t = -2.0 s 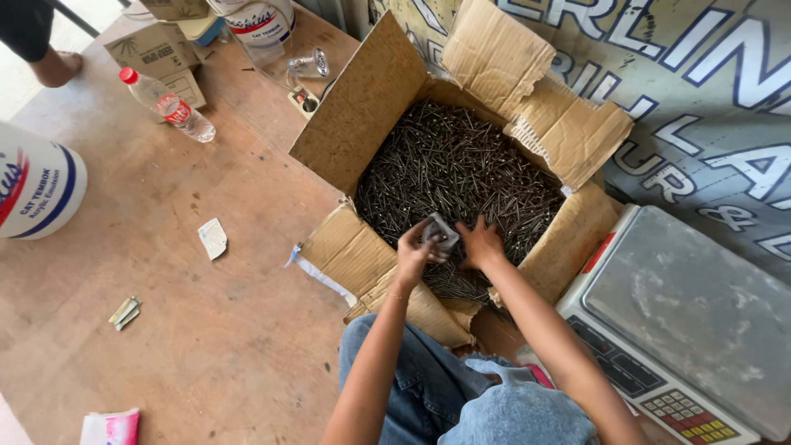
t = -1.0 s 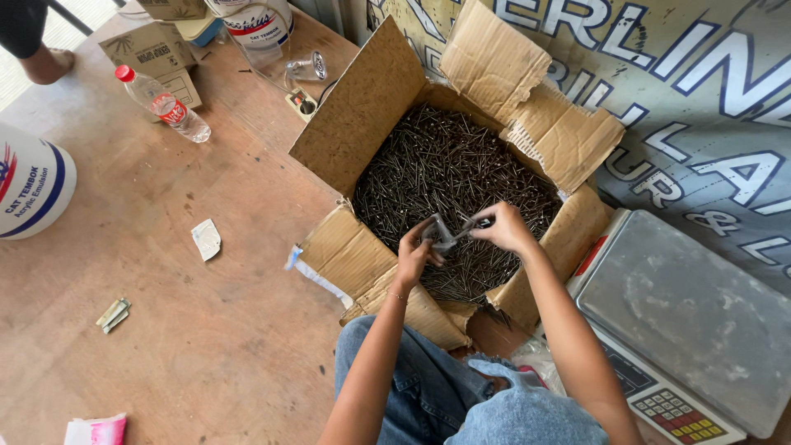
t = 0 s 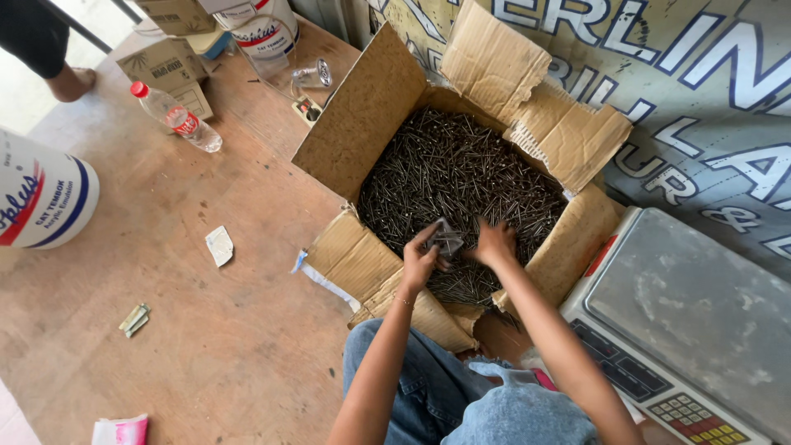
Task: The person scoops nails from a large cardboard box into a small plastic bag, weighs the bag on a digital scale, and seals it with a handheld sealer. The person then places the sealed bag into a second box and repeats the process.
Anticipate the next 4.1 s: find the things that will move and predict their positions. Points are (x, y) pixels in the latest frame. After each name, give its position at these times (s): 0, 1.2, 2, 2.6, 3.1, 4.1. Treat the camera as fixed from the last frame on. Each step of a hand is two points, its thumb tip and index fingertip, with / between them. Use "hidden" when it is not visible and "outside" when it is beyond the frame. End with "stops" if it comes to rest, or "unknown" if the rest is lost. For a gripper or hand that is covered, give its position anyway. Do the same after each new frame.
left hand: (438, 245)/(441, 224) (437, 248)/(440, 226) (436, 249)/(439, 226) (432, 221)/(431, 212) (436, 238)/(441, 212) (438, 244)/(439, 221)
right hand: (461, 256)/(479, 220) (475, 256)/(473, 244) (467, 255)/(473, 248) (464, 279)/(448, 256) (476, 275)/(473, 254) (440, 235)/(437, 222)

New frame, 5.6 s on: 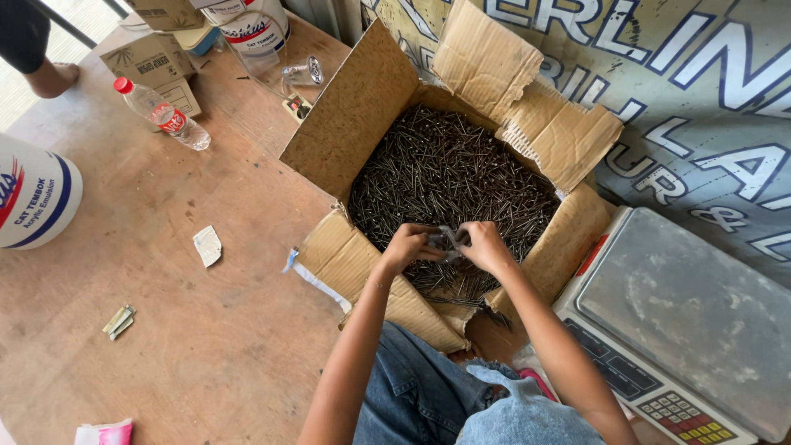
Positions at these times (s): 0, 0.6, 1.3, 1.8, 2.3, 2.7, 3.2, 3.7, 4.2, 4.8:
left hand: (432, 241)/(442, 233) (429, 244)/(437, 231) (429, 253)/(437, 246) (424, 245)/(435, 236) (422, 237)/(426, 222) (429, 234)/(431, 229) stops
right hand: (460, 249)/(458, 243) (468, 245)/(460, 237) (471, 248)/(455, 235) (454, 266)/(459, 254) (426, 273)/(427, 258) (438, 275)/(428, 266) (450, 291)/(447, 277) (444, 237)/(438, 230) (450, 224)/(450, 212) (461, 229)/(465, 231)

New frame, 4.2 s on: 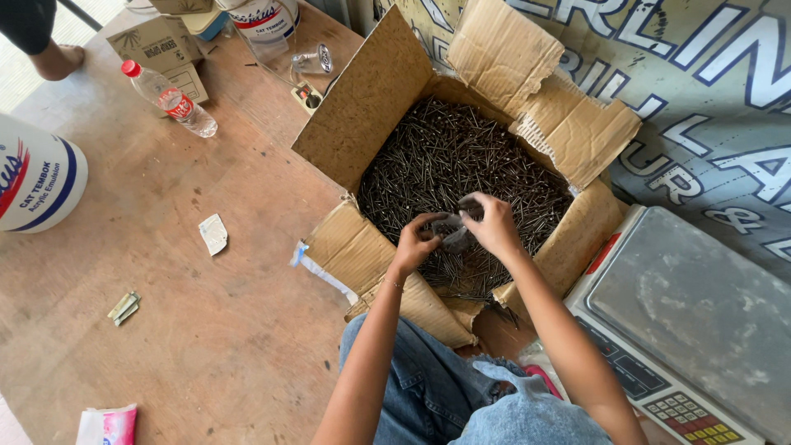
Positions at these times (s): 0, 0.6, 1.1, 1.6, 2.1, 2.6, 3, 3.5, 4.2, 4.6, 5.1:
left hand: (442, 238)/(445, 216) (448, 232)/(446, 219) (441, 242)/(447, 236) (438, 241)/(444, 224) (437, 237)/(437, 216) (439, 236)/(437, 217) (438, 238)/(440, 217) (439, 239)/(439, 219) (442, 240)/(440, 221) (440, 241)/(440, 221) (439, 236)/(446, 222)
right hand: (462, 218)/(461, 206) (472, 224)/(475, 225) (469, 228)/(469, 222) (470, 236)/(462, 229) (421, 278)/(425, 255) (437, 270)/(428, 271) (420, 264)/(432, 256) (471, 264)/(463, 253) (459, 225)/(453, 220) (463, 246)/(464, 234) (473, 240)/(472, 234)

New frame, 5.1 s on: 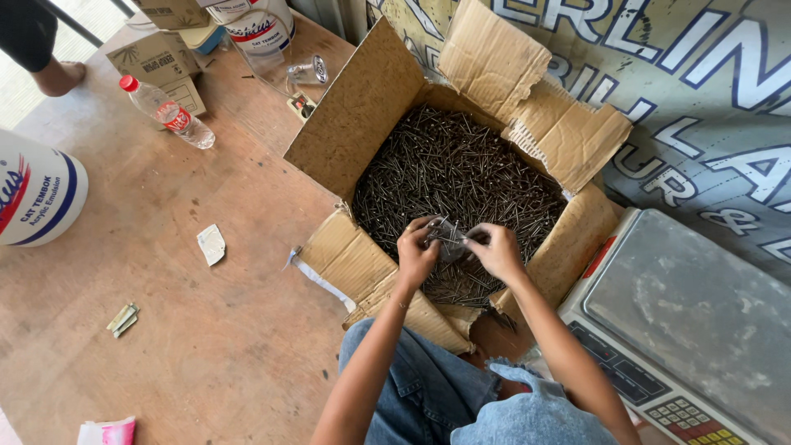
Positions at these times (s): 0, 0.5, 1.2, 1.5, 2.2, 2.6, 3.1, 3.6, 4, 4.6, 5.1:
left hand: (435, 242)/(441, 228) (444, 242)/(447, 219) (438, 243)/(446, 223) (440, 233)/(441, 222) (436, 240)/(436, 223) (438, 241)/(441, 222) (438, 238)/(443, 217) (430, 229)/(437, 207) (443, 238)/(448, 215) (441, 234)/(442, 213) (436, 234)/(440, 213)
right hand: (468, 245)/(467, 239) (468, 244)/(466, 230) (463, 243)/(458, 234) (449, 260)/(450, 243) (462, 248)/(453, 213) (444, 225)/(471, 219) (470, 240)/(470, 207) (482, 245)/(478, 235) (465, 210)/(463, 201) (445, 233)/(441, 224) (463, 233)/(466, 232)

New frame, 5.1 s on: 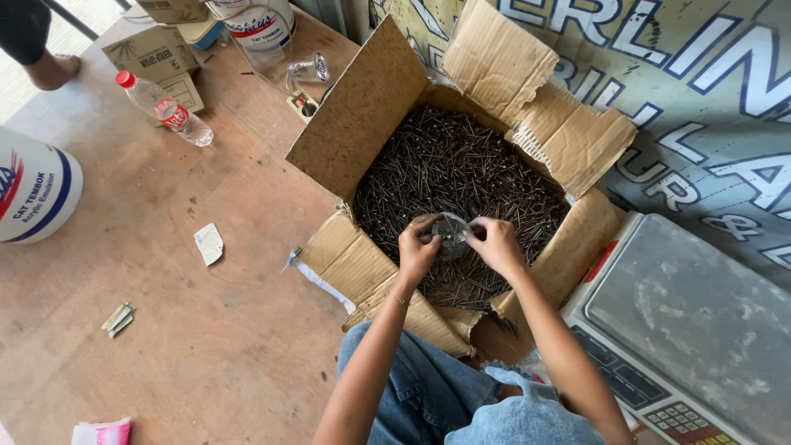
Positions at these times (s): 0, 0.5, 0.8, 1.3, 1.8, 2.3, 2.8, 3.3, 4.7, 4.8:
small clear plastic bag of nails: (451, 236) (449, 244) (445, 248) (443, 248) (440, 248) (441, 250) (441, 242) (447, 249) stops
handful of metal nails: hidden hidden hidden hidden hidden hidden (467, 220) (456, 233) hidden hidden
left hand: (438, 238)/(442, 216) (438, 240)/(441, 223) (436, 243)/(441, 221) (426, 247)/(434, 229) (427, 249)/(432, 231) (427, 249)/(431, 234) (438, 247)/(440, 226) (436, 255)/(439, 232) (433, 247)/(440, 226) (434, 247)/(445, 224)
right hand: (465, 236)/(468, 235) (466, 236)/(468, 231) (452, 251)/(456, 247) (473, 213)/(472, 202) (462, 228)/(440, 198) (440, 207)/(454, 194) (462, 229)/(461, 215) (463, 246)/(457, 225) (454, 237)/(461, 235) (460, 234)/(464, 236)

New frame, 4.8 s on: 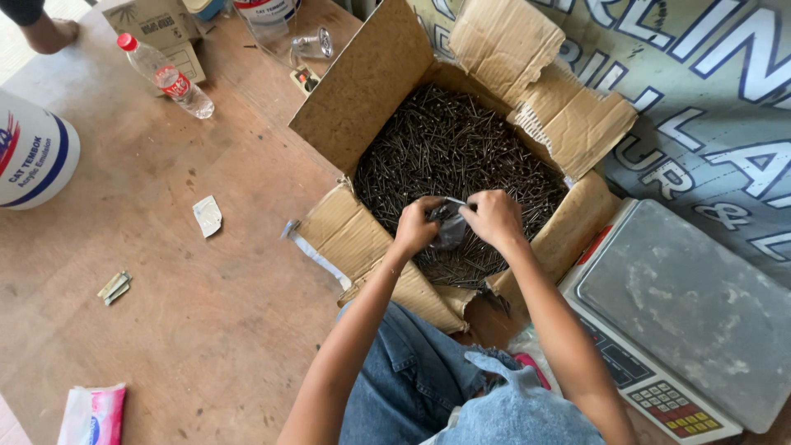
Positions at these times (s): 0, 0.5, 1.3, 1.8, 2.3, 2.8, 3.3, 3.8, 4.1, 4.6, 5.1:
small clear plastic bag of nails: (450, 225) (448, 224) (516, 218) (733, 270) (689, 285) (706, 312) (711, 317) (682, 288) (690, 289) (687, 289) (688, 281)
left hand: (436, 224)/(447, 201) (432, 222)/(445, 205) (510, 201)/(521, 187) (694, 261)/(711, 269) (634, 293)/(646, 297) (650, 310)/(650, 294) (612, 289)/(593, 278) (630, 303)/(628, 289) (645, 315)/(649, 291) (629, 291)/(633, 282) (633, 298)/(638, 290)
right hand: (463, 210)/(466, 212) (464, 215)/(470, 219) (548, 206)/(545, 198) (756, 289)/(762, 284) (641, 312)/(657, 303) (716, 374)/(721, 346) (710, 355)/(714, 329) (695, 334)/(704, 335) (695, 339)/(703, 338) (643, 325)/(647, 320) (643, 310)/(654, 291)

